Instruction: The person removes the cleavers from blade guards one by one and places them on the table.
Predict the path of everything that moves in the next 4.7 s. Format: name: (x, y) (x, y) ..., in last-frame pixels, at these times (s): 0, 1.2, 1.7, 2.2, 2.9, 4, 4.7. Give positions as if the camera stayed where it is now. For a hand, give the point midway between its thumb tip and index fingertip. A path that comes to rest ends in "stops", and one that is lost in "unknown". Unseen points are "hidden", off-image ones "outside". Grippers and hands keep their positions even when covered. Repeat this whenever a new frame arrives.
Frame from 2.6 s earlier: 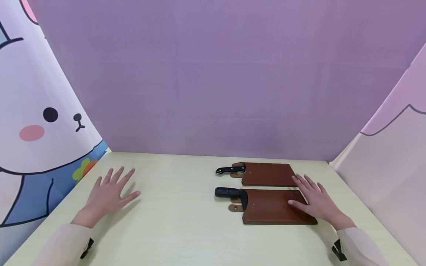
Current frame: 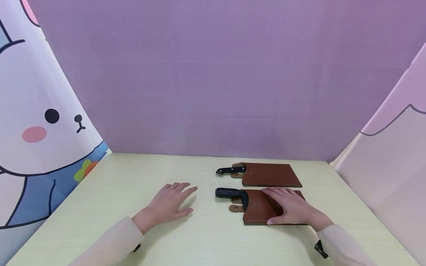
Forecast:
left hand: (193, 199) (218, 197) (224, 192) (230, 193) (235, 195) stops

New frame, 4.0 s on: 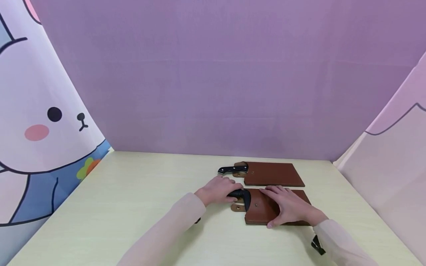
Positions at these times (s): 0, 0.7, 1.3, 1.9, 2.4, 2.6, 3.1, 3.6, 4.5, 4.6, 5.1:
cleaver with ribbed black handle: (245, 195) (246, 195) (244, 195) (242, 195) (242, 196) (242, 196) (241, 197) (239, 198) stops
left hand: (238, 196) (238, 196) (236, 195) (234, 195) (233, 195) (233, 195) (229, 195) (227, 195) (225, 195) unknown

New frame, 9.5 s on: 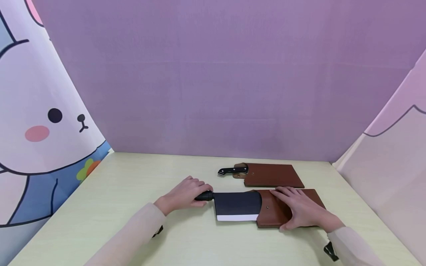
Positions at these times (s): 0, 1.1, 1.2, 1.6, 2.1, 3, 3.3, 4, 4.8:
cleaver with ribbed black handle: (228, 203) (225, 203) (224, 203) (221, 203) (214, 201) (200, 202) (196, 203) (188, 205) (186, 205)
left hand: (208, 197) (203, 197) (203, 197) (199, 197) (192, 196) (178, 197) (174, 198) (165, 199) (165, 200)

